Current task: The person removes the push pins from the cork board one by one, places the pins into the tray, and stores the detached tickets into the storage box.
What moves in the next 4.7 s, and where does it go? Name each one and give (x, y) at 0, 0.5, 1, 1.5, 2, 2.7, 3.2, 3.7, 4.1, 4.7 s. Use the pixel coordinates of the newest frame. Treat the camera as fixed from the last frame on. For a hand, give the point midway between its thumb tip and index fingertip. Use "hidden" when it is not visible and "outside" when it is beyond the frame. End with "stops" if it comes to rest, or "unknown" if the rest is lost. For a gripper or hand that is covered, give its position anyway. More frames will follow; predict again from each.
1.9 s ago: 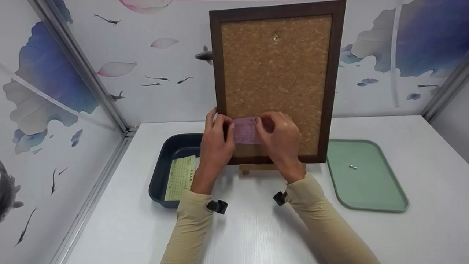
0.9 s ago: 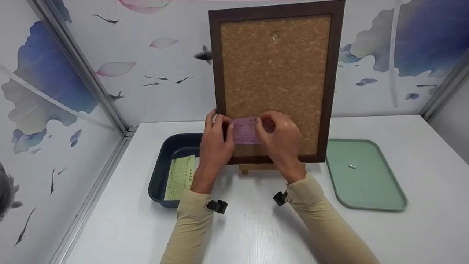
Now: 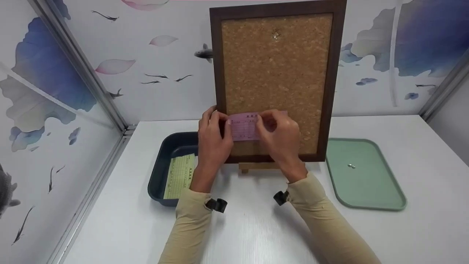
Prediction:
pink paper ticket: (256, 126) (254, 123) (250, 122) (236, 138) (210, 148) (186, 149) (177, 171) (181, 175) (182, 178) (183, 180)
small metal push pin: (259, 116) (260, 115) (265, 118) (282, 125) (298, 135) (322, 143) (341, 147) (355, 152) (354, 163) (357, 165)
left hand: (233, 122) (230, 120) (226, 120) (214, 128) (192, 129) (171, 125) (179, 144) (188, 152) (193, 159) (196, 161)
right hand: (262, 119) (262, 118) (268, 121) (286, 129) (303, 138) (328, 146) (345, 149) (359, 152) (357, 164) (360, 167)

